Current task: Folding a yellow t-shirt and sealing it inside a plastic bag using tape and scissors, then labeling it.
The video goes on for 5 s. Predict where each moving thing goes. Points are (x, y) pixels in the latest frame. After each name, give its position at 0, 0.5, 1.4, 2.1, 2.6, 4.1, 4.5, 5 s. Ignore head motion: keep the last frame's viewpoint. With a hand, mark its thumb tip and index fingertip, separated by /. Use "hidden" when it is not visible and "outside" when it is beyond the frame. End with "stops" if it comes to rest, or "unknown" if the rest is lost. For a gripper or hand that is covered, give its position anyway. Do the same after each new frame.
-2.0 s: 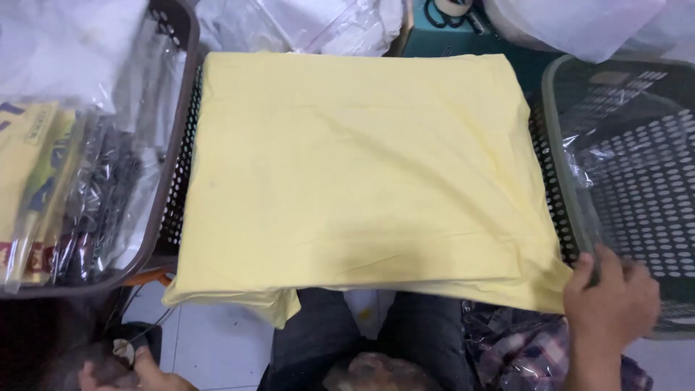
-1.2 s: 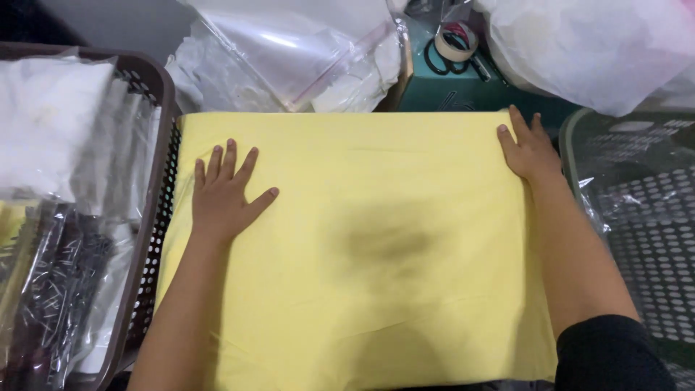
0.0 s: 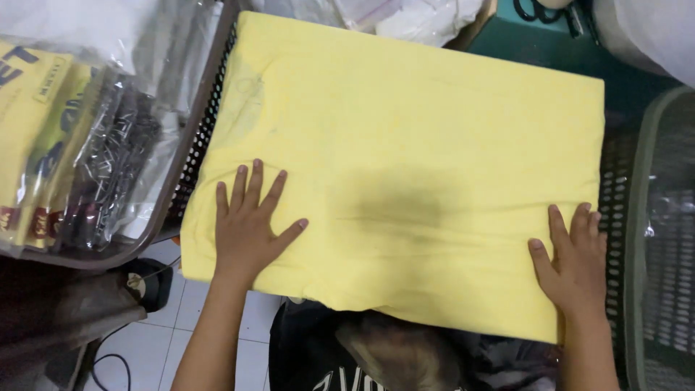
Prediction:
yellow t-shirt: (400, 179) (401, 182) (401, 187) (408, 186) (424, 144) (412, 159) (365, 152) (343, 152)
left hand: (306, 224)/(281, 173) (211, 272)/(223, 256) (168, 289)/(176, 279) (129, 247)/(138, 245) (192, 138)/(177, 113) (294, 288)/(269, 245) (220, 273)/(196, 252) (185, 262)/(178, 262)
right hand: (533, 244)/(554, 210) (607, 345)/(560, 318) (639, 351)/(651, 329) outside (659, 211)/(657, 192) (568, 286)/(576, 247) (336, 213)/(338, 167) (277, 118)/(278, 119)

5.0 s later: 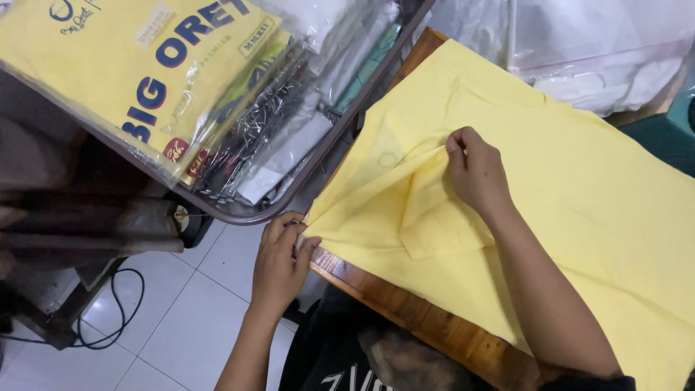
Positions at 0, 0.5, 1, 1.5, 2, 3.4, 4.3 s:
yellow t-shirt: (521, 212) (517, 207) (504, 211) (506, 199) (501, 202) (526, 212) (538, 228)
left hand: (320, 240)/(309, 236) (323, 232)/(305, 221) (303, 235)/(301, 230) (301, 238)/(304, 212) (303, 222)/(298, 218) (312, 215)/(307, 219) (418, 281)/(403, 216)
right hand: (453, 148)/(452, 148) (425, 113)/(426, 107) (425, 95)/(424, 92) (361, 175)/(368, 165) (370, 163)/(369, 137) (514, 229)/(522, 219) (540, 340)/(548, 300)

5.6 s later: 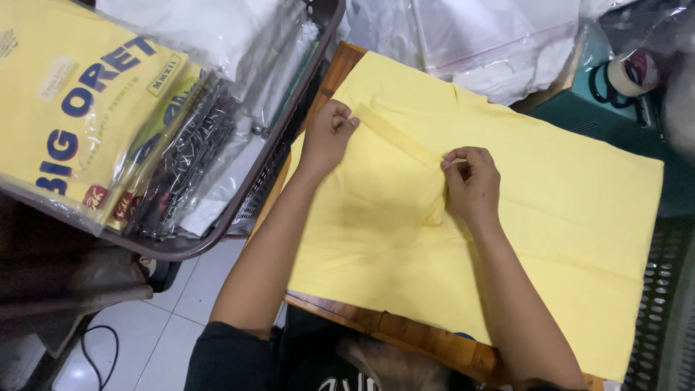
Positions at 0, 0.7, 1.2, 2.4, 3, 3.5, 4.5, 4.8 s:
yellow t-shirt: (462, 212) (461, 211) (455, 218) (461, 216) (445, 240) (430, 237) (441, 259) (447, 258)
left hand: (352, 122)/(349, 118) (296, 211)/(314, 212) (316, 218)/(302, 216) (361, 242)/(356, 199) (269, 248)/(296, 241) (376, 336)/(383, 290) (344, 339)/(366, 298) (445, 388)/(472, 345)
right hand: (446, 166)/(448, 162) (415, 253)/(411, 244) (386, 272)/(391, 252) (423, 280)/(433, 236) outside/(638, 379) outside outside (615, 369)/(625, 353)

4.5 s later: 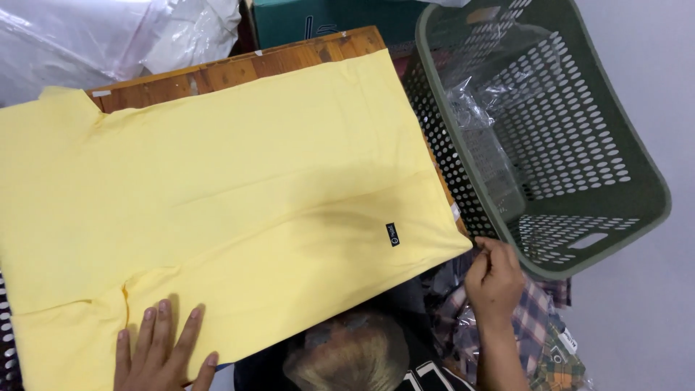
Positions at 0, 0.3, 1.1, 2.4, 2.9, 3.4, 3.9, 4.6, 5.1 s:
yellow t-shirt: (223, 223) (212, 222) (210, 216) (225, 219) (226, 218) (211, 223) (221, 206) (225, 207) (241, 204)
left hand: (213, 362)/(196, 314) (299, 326)/(286, 275) (310, 295)/(291, 251) (339, 302)/(313, 245) (343, 303)/(316, 244) (376, 243)/(370, 227) (385, 233)/(382, 217) (388, 237)/(385, 217) (196, 310)/(143, 282)
right hand: (486, 255)/(481, 241) (419, 180)/(417, 161) (413, 229)/(411, 194) (379, 296)/(380, 262) (452, 262)/(461, 230) (388, 224)/(381, 212) (397, 215)/(395, 215) (398, 217)/(397, 214) (405, 222)/(407, 183)

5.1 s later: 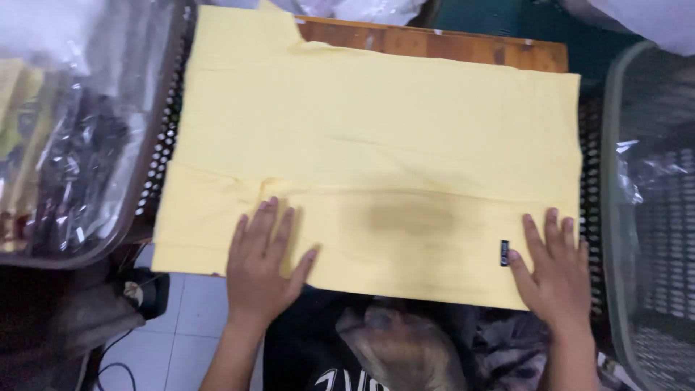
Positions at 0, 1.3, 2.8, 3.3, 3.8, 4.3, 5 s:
yellow t-shirt: (375, 174) (332, 160) (328, 190) (341, 220) (330, 211) (334, 205) (331, 199)
left hand: (312, 248)/(287, 206) (220, 221)/(185, 183) (151, 122)/(136, 116) (153, 253)/(171, 228) (158, 291)/(157, 281) (253, 235)/(217, 184) (195, 199)/(140, 159)
right hand: (514, 255)/(531, 218) (494, 205)/(506, 168) (599, 152)/(585, 126) (589, 252)/(577, 222) (532, 257)/(557, 219) (462, 159)/(464, 124) (420, 122)/(432, 85)

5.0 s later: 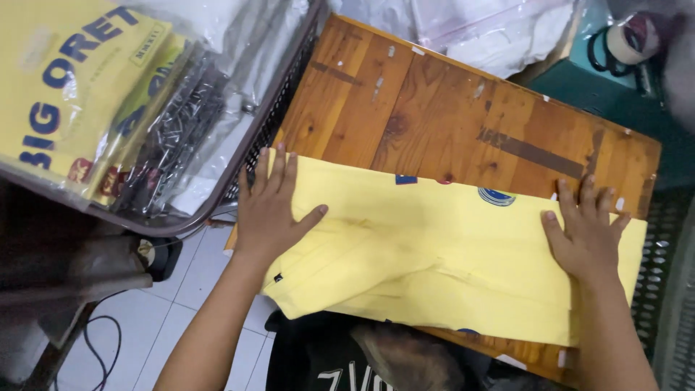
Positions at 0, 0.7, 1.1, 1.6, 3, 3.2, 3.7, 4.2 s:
yellow t-shirt: (445, 255) (441, 267) (456, 274) (448, 267) (449, 270) (425, 266) (425, 272) (431, 264)
left hand: (324, 209)/(290, 156) (335, 228)/(331, 181) (315, 230)/(315, 182) (396, 273)/(399, 221) (451, 284)/(450, 255) (465, 289)/(460, 265) (523, 249)/(512, 236) (492, 233)/(492, 211)
right hand: (547, 214)/(567, 183) (543, 281)/(551, 247) (654, 307)/(671, 288) (657, 300)/(651, 307) (546, 307)/(560, 272) (496, 295)/(512, 269) (514, 308)/(525, 272) (487, 337)/(501, 301)

